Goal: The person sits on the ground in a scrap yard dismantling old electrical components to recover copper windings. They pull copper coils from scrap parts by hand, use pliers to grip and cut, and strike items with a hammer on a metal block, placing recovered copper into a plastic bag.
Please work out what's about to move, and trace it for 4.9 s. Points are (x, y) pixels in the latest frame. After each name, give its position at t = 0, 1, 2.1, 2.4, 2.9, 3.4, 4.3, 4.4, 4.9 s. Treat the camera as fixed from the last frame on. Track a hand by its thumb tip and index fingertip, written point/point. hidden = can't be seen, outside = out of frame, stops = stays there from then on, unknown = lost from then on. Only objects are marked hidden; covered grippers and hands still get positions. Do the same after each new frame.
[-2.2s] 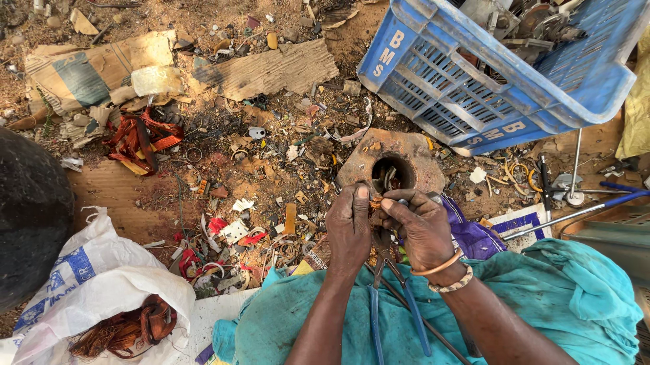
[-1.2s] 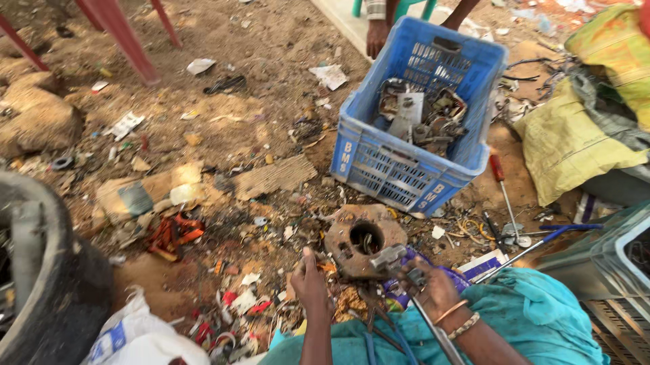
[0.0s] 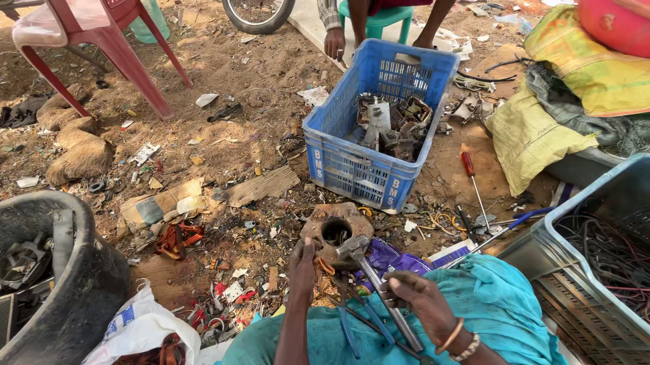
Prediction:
small copper wire coil: (324, 266) (337, 257) (333, 262) (331, 265) (333, 261) (333, 256) (339, 254) (340, 256) (334, 257)
left hand: (309, 232)/(322, 238) (332, 255)/(335, 253) (328, 261)/(330, 258) (324, 260)/(327, 251) (320, 255)/(322, 253) (325, 250)/(329, 250) (328, 266)/(328, 254) (332, 262)/(331, 257) (325, 257)/(320, 253)
right hand: (391, 278)/(380, 274) (340, 253)/(339, 240) (328, 264)/(333, 254) (331, 265)/(336, 258) (325, 270)/(330, 241) (340, 269)/(326, 257) (348, 255)/(348, 249) (348, 256)/(349, 248) (338, 263)/(340, 250)

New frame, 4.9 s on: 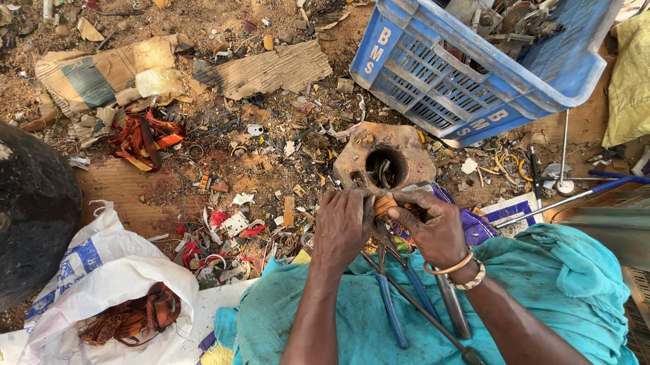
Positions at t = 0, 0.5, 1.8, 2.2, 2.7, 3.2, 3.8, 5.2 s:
small copper wire coil: (384, 206) (377, 198) (351, 205) (353, 204) (358, 202) (362, 204) (361, 203) (378, 199)
steel hammer with metal handle: (440, 270) (440, 270) (427, 260) (413, 263) (414, 254) (432, 255) (440, 254) (440, 254)
left hand: (371, 203)/(363, 196) (365, 205)/(354, 199) (353, 197)/(343, 198) (352, 197)/(345, 198) (351, 199)/(342, 197) (361, 205)/(347, 201) (350, 198)/(346, 196) (367, 195)/(363, 187)
right hand: (389, 215)/(391, 196) (387, 196)/(388, 181) (412, 253)/(409, 241) (397, 247)/(394, 239) (395, 236)/(395, 232) (424, 239)/(417, 240) (384, 327)/(373, 303) (378, 207)/(377, 196)

